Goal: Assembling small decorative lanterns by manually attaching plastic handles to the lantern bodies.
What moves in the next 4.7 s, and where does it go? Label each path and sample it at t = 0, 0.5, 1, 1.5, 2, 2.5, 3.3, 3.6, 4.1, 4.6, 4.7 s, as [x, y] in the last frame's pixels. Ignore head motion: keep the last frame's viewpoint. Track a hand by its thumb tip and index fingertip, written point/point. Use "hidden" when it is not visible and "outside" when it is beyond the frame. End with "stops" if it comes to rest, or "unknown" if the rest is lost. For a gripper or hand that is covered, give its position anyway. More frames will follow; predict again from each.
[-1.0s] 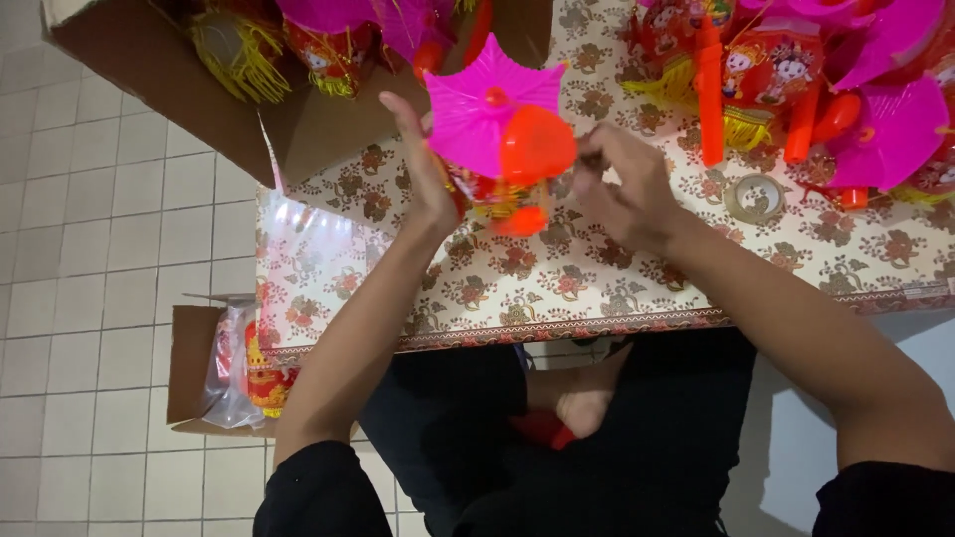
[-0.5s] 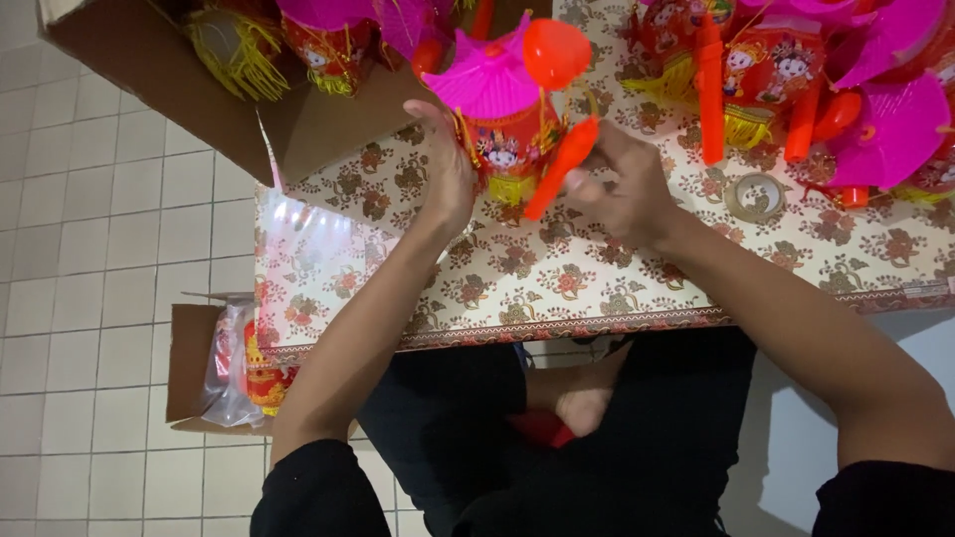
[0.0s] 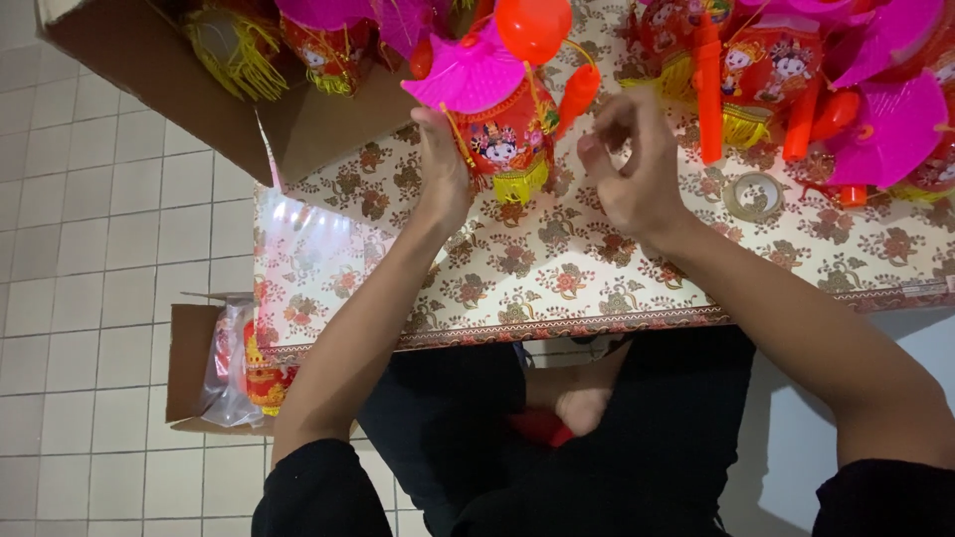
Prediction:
red lantern with pink roof and orange handle: [500, 116] [514, 109] [505, 97] [492, 104] [505, 125] [479, 132] [491, 126] [492, 114] [505, 104] [488, 92] [487, 89]
left hand: [418, 122]/[463, 66] [459, 112]/[488, 111] [450, 108]/[475, 126] [430, 110]/[467, 112] [434, 130]/[496, 89] [391, 110]/[477, 79] [404, 118]/[481, 78] [431, 125]/[494, 84] [505, 142]/[484, 90] [502, 117]/[466, 86] [496, 117]/[450, 83]
right hand: [582, 146]/[593, 129] [545, 192]/[547, 211] [544, 188]/[527, 169] [530, 218]/[533, 226] [553, 191]/[552, 230] [536, 215]/[515, 223] [537, 208]/[512, 198] [537, 206]/[534, 226] [541, 196]/[522, 197] [526, 232]/[523, 248] [531, 220]/[516, 224]

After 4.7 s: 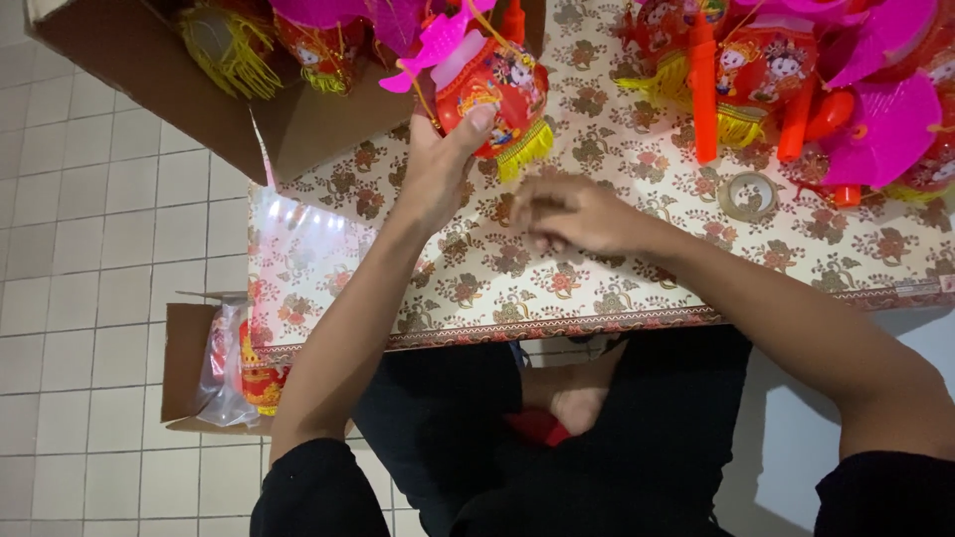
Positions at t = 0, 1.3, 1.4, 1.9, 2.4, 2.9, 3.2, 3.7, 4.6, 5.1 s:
red lantern with pink roof and orange handle: [483, 87] [507, 99] [501, 97] [463, 76] [486, 85] [513, 96] [485, 91] [499, 95] [514, 97] outside
left hand: [492, 115]/[446, 81] [548, 160]/[499, 89] [543, 152]/[501, 88] [468, 96]/[457, 69] [493, 117]/[469, 80] [534, 145]/[496, 88] [476, 114]/[454, 73] [444, 103]/[452, 64] [449, 100]/[479, 59] outside
right hand: [527, 219]/[512, 223] [565, 135]/[567, 143] [564, 138]/[564, 144] [544, 177]/[538, 198] [539, 184]/[545, 198] [540, 179]/[550, 213] [528, 199]/[544, 206] [537, 203]/[540, 206] [607, 106]/[649, 28] outside

